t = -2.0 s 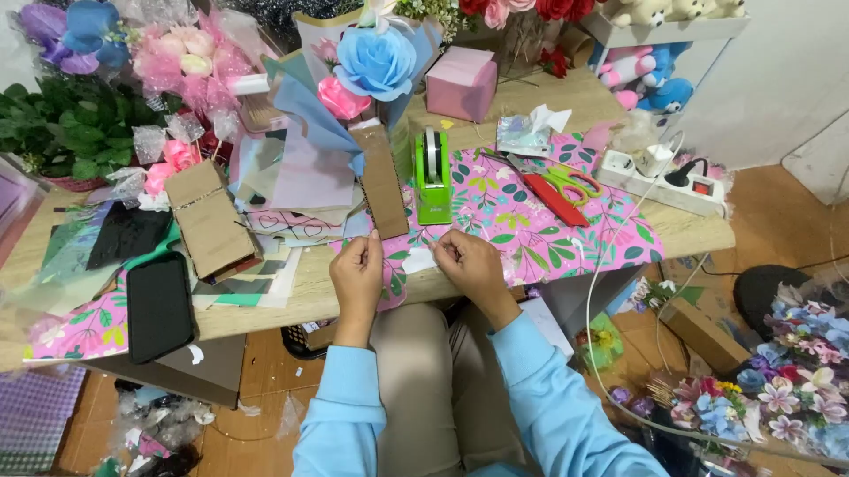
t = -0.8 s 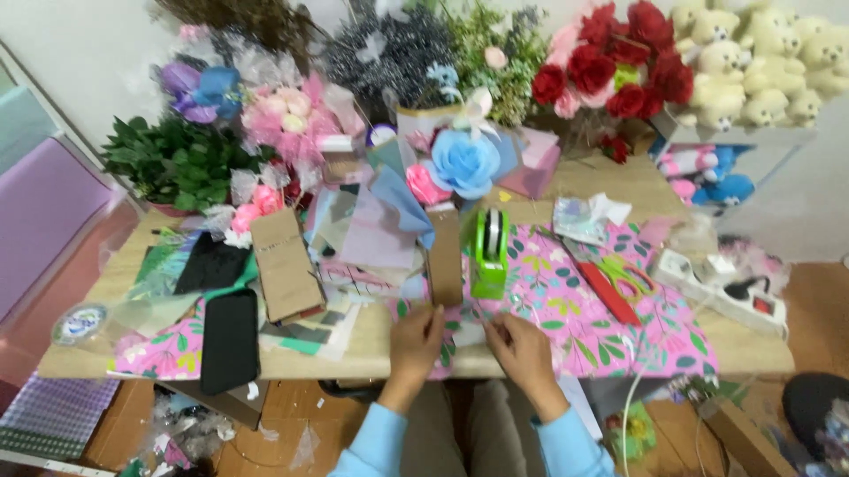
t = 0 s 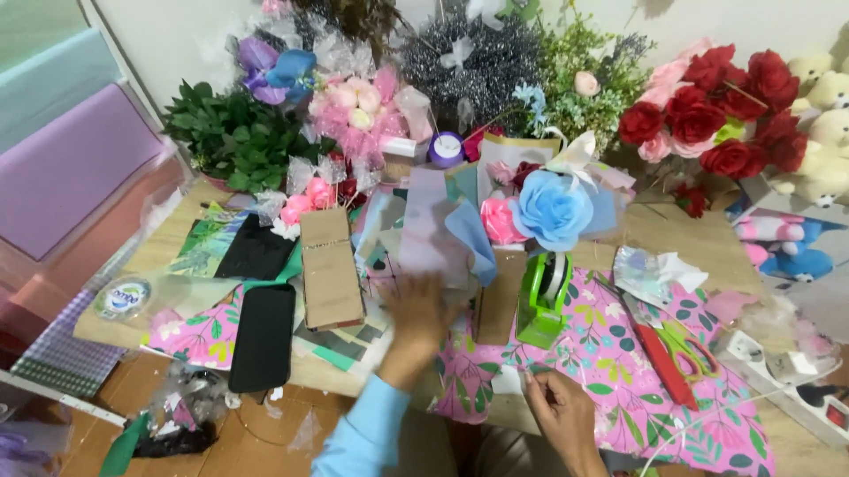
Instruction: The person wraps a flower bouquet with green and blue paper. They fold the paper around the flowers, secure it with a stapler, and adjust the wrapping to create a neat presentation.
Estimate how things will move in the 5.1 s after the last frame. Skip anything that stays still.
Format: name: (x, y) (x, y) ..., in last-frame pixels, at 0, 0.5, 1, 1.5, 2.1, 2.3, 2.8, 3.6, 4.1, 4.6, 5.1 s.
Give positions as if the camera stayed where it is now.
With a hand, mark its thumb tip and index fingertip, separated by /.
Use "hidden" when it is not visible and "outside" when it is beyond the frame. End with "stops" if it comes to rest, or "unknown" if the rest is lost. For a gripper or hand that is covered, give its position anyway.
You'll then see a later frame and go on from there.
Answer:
green wrapping sheet with gold border: hidden hidden hidden (390, 217) (396, 213) (386, 216) (373, 281) (493, 418) (572, 405) (554, 356) (556, 348)
stack of translucent lilac and pastel sheets: (424, 241) (425, 249) (431, 251) (436, 252) (443, 271) stops
left hand: (462, 301)/(441, 274) (394, 288)/(366, 251) (431, 282)/(435, 272) (402, 295)/(380, 241) (381, 248)/(380, 246) (356, 233)/(357, 235) (325, 312)/(301, 277) (441, 363)/(480, 352) (531, 447)/(511, 316) (518, 365)/(505, 358) (528, 350)/(510, 325)
right hand: (528, 380)/(532, 398) (527, 381)/(531, 397) (526, 382)/(532, 400) (526, 383)/(529, 397) (521, 383)/(526, 395) (521, 385)/(526, 396) (527, 391)/(550, 361) (543, 419)/(531, 419) (556, 406)/(554, 398) (552, 406)/(552, 390) (547, 394)/(565, 380)

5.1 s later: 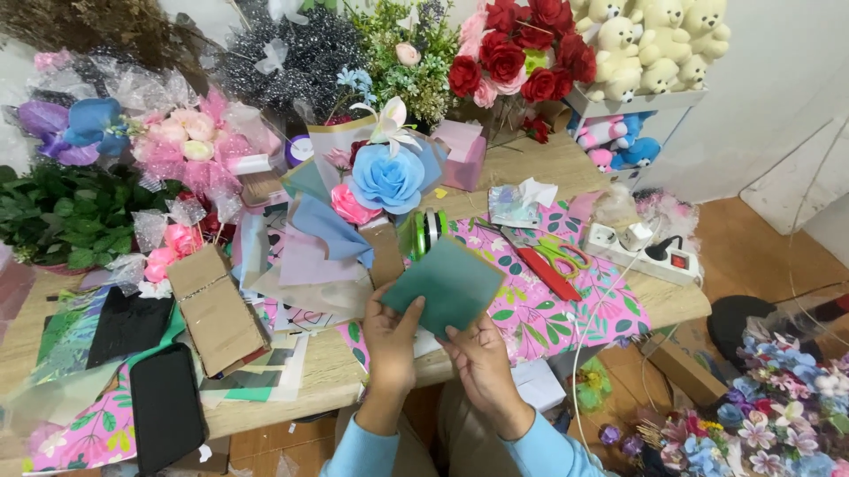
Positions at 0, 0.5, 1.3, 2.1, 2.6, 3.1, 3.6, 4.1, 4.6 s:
green wrapping sheet with gold border: (444, 288) (449, 268) (453, 276) (468, 290) (471, 281) (440, 267) (441, 251) (438, 248) (426, 253)
left hand: (418, 299)/(398, 284) (419, 276)/(411, 264) (426, 294)/(426, 274) (442, 315)/(448, 275) (422, 296)/(443, 286) (429, 292)/(425, 275) (429, 288)/(412, 270) (429, 286)/(422, 276) (418, 289)/(412, 281)
right hand: (452, 330)/(463, 312) (447, 306)/(448, 289) (447, 307)/(450, 299) (450, 324)/(452, 301) (453, 310)/(455, 290) (455, 293)/(469, 268) (444, 297)/(459, 297) (446, 290)/(447, 285) (441, 292)/(450, 283)

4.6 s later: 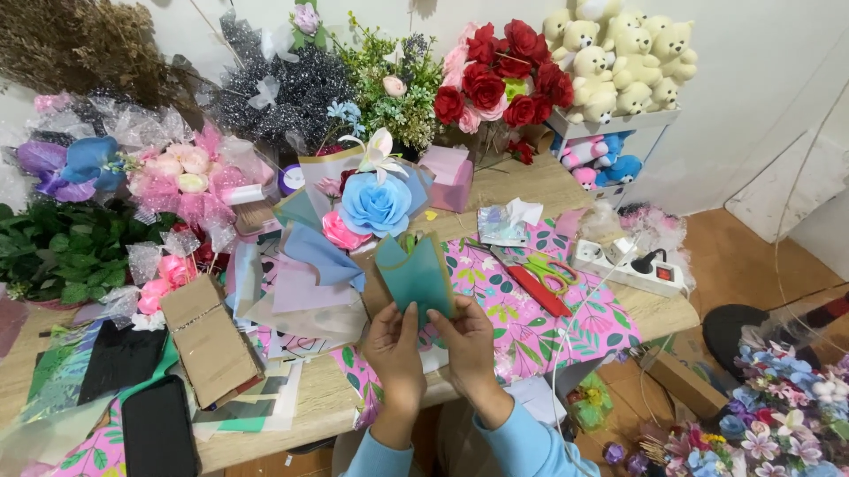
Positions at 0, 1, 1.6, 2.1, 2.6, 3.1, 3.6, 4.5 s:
green wrapping sheet with gold border: (417, 274) (418, 278) (422, 277) (428, 268) (431, 271) (429, 258) (409, 248) (426, 269)
left hand: (410, 310)/(404, 303) (417, 311)/(411, 310) (421, 311)/(417, 309) (421, 303)/(409, 292) (413, 303)/(404, 285) (385, 301)/(368, 298) (391, 270)/(356, 260) (415, 308)/(407, 298)
right hand: (432, 313)/(440, 303) (442, 317)/(442, 313) (432, 306)/(437, 309) (431, 297)/(439, 284) (428, 303)/(421, 293) (418, 291)/(416, 292) (396, 270)/(403, 278) (427, 304)/(432, 308)

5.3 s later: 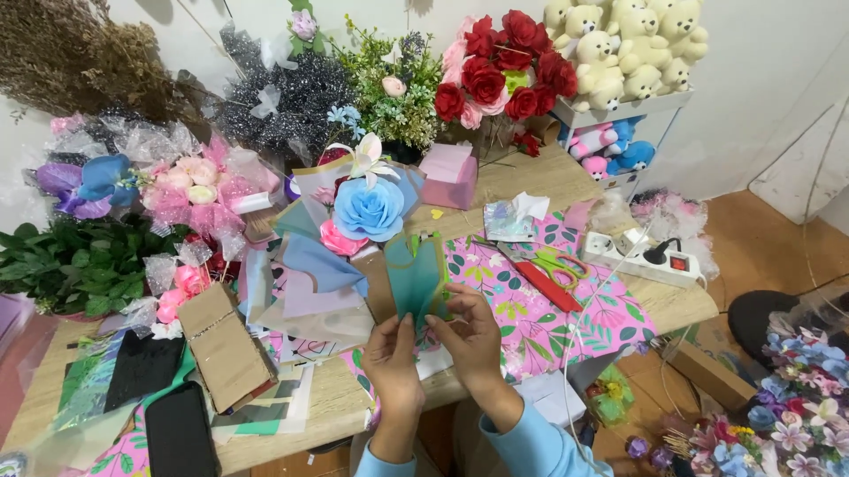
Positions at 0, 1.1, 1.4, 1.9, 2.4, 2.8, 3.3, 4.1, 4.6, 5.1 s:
green wrapping sheet with gold border: (417, 278) (401, 282) (400, 286) (397, 286) (394, 285) (393, 283) (388, 283) (388, 286) (394, 285) (401, 277)
right hand: (431, 319)/(447, 307) (424, 323)/(427, 315) (417, 328)/(419, 315) (415, 326)/(422, 315) (416, 325)/(420, 313) (425, 317)/(428, 306) (418, 328)/(419, 312) (423, 325)/(425, 318) (427, 321)/(422, 315) (420, 318)/(418, 317)

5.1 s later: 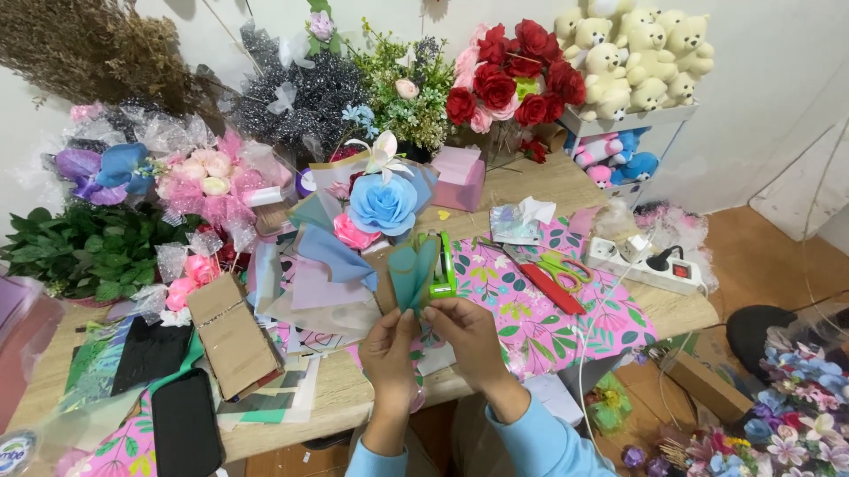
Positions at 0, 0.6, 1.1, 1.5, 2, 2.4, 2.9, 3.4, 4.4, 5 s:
green wrapping sheet with gold border: (411, 272) (395, 264) (398, 268) (394, 270) (406, 267) (426, 265) (432, 257) (418, 246) (423, 271) (430, 265)
blue and pink rose bouquet with cardboard base: (374, 229) (374, 229) (374, 229) (374, 229) (374, 229) (374, 229) (374, 229) (377, 231) (383, 257) (387, 251)
left hand: (408, 316)/(406, 309) (409, 306)/(408, 304) (411, 313)/(410, 307) (410, 316)/(411, 310) (408, 308)/(411, 305) (414, 299)/(423, 297) (406, 295)/(399, 291) (399, 275)/(365, 271) (403, 292)/(402, 311) (408, 294)/(398, 311)
right hand: (429, 312)/(427, 311) (424, 306)/(422, 289) (415, 311)/(420, 304) (419, 305)/(422, 319) (420, 305)/(420, 307) (418, 301)/(417, 301) (422, 287)/(424, 299) (407, 266)/(408, 276) (409, 287)/(411, 301) (414, 291)/(420, 297)

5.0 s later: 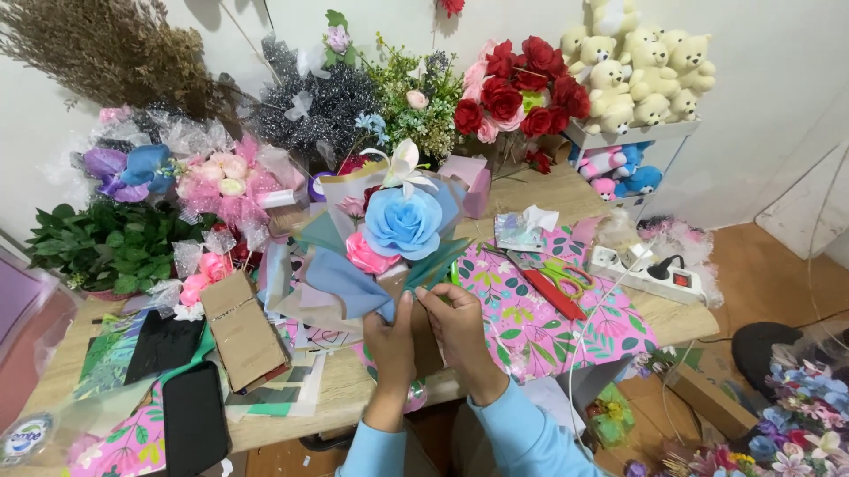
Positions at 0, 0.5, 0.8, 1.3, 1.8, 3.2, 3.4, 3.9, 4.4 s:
green wrapping sheet with gold border: (435, 264) (440, 268) (439, 265) (412, 262) (417, 270) (437, 289) (428, 297) (426, 300) (446, 320)
blue and pink rose bouquet with cardboard base: (394, 249) (398, 250) (398, 249) (371, 251) (382, 254) (394, 301) (391, 315) (413, 317) (418, 319)
left hand: (414, 290)/(403, 307) (408, 294)/(401, 312) (408, 292)/(403, 294) (391, 293)/(380, 315) (390, 297)/(379, 310) (431, 329)/(428, 334) (456, 338)/(445, 329) (450, 354)/(449, 363) (447, 322)/(443, 317)
right hand: (419, 289)/(424, 295) (424, 289)/(437, 311) (422, 288)/(432, 306) (473, 283)/(473, 274) (452, 291)/(458, 282) (442, 319)/(456, 333) (445, 326)/(447, 326) (456, 318)/(469, 289) (457, 316)/(462, 293)

